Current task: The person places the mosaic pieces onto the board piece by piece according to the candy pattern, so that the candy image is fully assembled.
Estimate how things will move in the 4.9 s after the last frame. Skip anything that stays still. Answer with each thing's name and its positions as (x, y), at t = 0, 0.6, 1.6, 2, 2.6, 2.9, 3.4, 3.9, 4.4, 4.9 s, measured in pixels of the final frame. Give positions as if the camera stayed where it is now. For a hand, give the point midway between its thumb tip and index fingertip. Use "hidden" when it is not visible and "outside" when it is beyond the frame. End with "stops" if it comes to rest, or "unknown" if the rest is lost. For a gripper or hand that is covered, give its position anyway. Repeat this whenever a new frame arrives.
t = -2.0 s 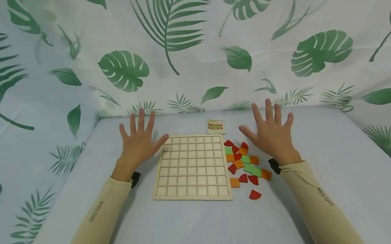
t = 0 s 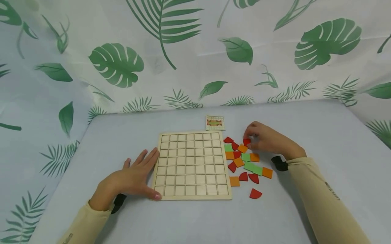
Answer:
red quarter-circle tile: (247, 142) (245, 135) (190, 136) (171, 144) (164, 150) (163, 152) stops
right hand: (251, 144) (250, 135) (197, 135) (179, 142) (172, 148) (173, 149) (173, 150) (171, 151) (185, 153) (220, 139)

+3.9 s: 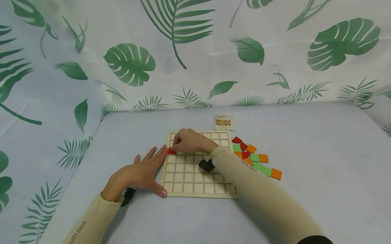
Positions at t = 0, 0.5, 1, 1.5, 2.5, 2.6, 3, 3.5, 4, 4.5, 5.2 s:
orange square tile: (251, 148) (251, 148) (251, 148) (251, 148) (252, 147) (252, 147) (248, 142) (231, 143) (205, 148) (179, 154) (172, 157)
right hand: (180, 149) (193, 152) (229, 139) (249, 139) (257, 147) (258, 146) (254, 140) (240, 142) (214, 147) (189, 152) (183, 154)

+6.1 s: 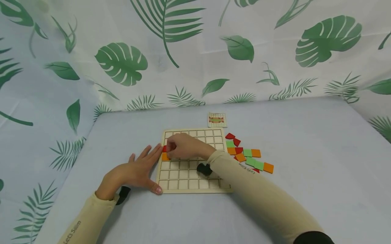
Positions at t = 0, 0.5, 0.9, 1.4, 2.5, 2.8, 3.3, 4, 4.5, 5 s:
red quarter-circle tile: (230, 136) (230, 136) (230, 136) (230, 136) (229, 134) (230, 132) (215, 135) (184, 158) (168, 162) (165, 164)
right hand: (176, 155) (183, 161) (193, 153) (224, 129) (235, 136) (237, 131) (222, 134) (195, 156) (179, 161) (176, 161)

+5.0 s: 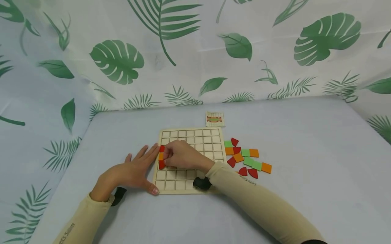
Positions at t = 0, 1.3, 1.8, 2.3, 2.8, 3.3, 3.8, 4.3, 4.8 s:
right hand: (173, 161) (172, 162) (172, 164) (182, 171) (207, 143) (231, 134) (238, 137) (241, 141) (241, 140)

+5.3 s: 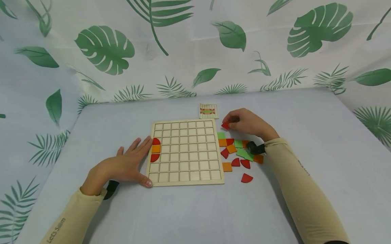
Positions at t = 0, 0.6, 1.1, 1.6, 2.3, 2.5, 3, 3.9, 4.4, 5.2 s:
red quarter-circle tile: (225, 125) (204, 129) (186, 139) (169, 137) (165, 141) stops
right hand: (232, 125) (213, 129) (195, 137) (178, 136) (174, 139) (174, 139) (175, 139) (210, 134) (224, 131) (227, 136)

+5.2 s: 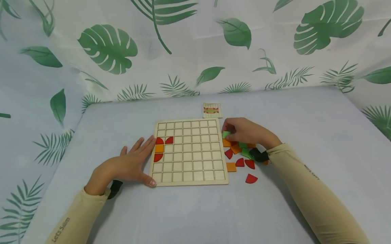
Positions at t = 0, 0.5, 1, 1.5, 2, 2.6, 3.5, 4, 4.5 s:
green square tile: (226, 134) (224, 131) (211, 134) (195, 146) (177, 144) (168, 147) stops
right hand: (230, 136) (228, 133) (217, 134) (203, 145) (186, 143) (177, 144) (177, 145) (185, 150) (210, 138)

